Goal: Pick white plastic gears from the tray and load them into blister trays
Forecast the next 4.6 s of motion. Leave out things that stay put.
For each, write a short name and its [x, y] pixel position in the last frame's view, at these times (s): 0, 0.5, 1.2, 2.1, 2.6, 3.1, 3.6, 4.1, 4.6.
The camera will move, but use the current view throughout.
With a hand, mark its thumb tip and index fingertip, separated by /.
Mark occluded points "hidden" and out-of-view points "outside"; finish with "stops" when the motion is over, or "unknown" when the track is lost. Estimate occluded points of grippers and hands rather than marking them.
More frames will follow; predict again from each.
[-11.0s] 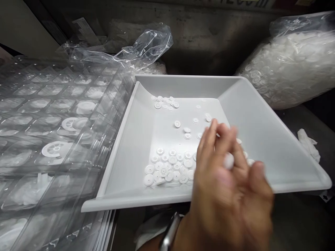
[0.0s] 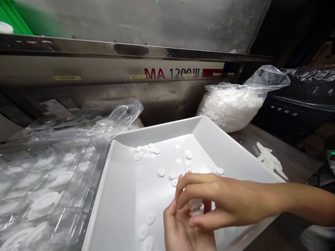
handful of white plastic gears: [196, 207] [193, 217] [194, 218] [193, 216] [195, 216] [192, 215] [193, 216] [194, 213] [196, 215]
left hand: [180, 195]/[181, 179] [180, 196]/[178, 180] [187, 202]/[182, 178] [187, 210]/[185, 180] [189, 208]/[184, 179] [182, 209]/[177, 185] [182, 210]/[178, 179] [185, 207]/[180, 181] [183, 207]/[180, 180]
right hand: [198, 223]/[182, 206] [203, 213]/[187, 197] [212, 230]/[199, 207] [211, 215]/[203, 211] [218, 244]/[205, 237] [210, 225]/[200, 227] [210, 214]/[202, 201] [204, 199]/[193, 183] [209, 192]/[215, 188]

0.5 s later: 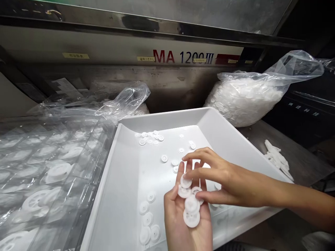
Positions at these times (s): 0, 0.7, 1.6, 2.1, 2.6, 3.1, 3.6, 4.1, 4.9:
left hand: [180, 180]/[179, 167] [186, 187]/[183, 164] [186, 194]/[185, 167] [187, 192]/[185, 166] [180, 192]/[178, 171] [181, 193]/[179, 165] [184, 191]/[181, 167] [182, 190]/[181, 167] [181, 191]/[181, 164]
right hand: [202, 198]/[186, 182] [209, 215]/[197, 193] [209, 201]/[201, 196] [213, 227]/[200, 219] [207, 210]/[197, 210] [208, 200]/[201, 187] [203, 186]/[194, 170] [209, 180]/[217, 177] [209, 169]/[201, 163]

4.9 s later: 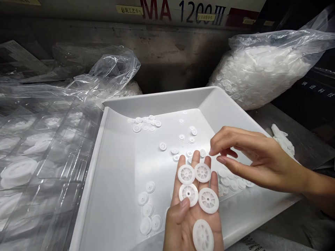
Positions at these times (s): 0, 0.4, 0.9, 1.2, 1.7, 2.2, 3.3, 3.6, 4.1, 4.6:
handful of white plastic gears: [199, 199] [206, 201] [205, 201] [204, 202] [203, 202] [202, 203] [203, 201] [202, 202] [200, 199] [200, 196]
left hand: [184, 190]/[183, 156] [189, 189]/[190, 159] [188, 189]/[189, 159] [186, 188]/[189, 158] [171, 189]/[187, 156] [171, 188]/[187, 156] [187, 195]/[188, 158] [184, 190]/[187, 156] [182, 187]/[186, 159] [181, 188]/[184, 160]
right hand: [220, 165]/[211, 158] [215, 189]/[198, 171] [215, 185]/[200, 170] [216, 175]/[207, 166] [237, 222]/[238, 210] outside outside/[222, 248] outside/[223, 248] [245, 245]/[228, 245] [241, 234]/[223, 241]

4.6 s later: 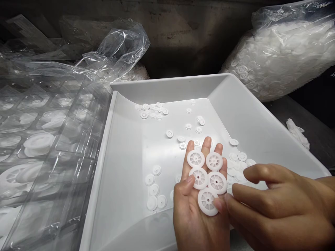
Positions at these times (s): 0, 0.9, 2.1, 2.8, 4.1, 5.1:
left hand: [188, 170]/[192, 145] [187, 169]/[188, 146] [184, 166]/[189, 143] [181, 167]/[184, 144] [180, 166]/[183, 146] [183, 166]/[185, 147]
right hand: [252, 215]/[228, 221] [237, 205]/[248, 222] [224, 199]/[240, 200] [223, 202]/[218, 179] [219, 179]/[206, 141] [217, 180]/[203, 146]

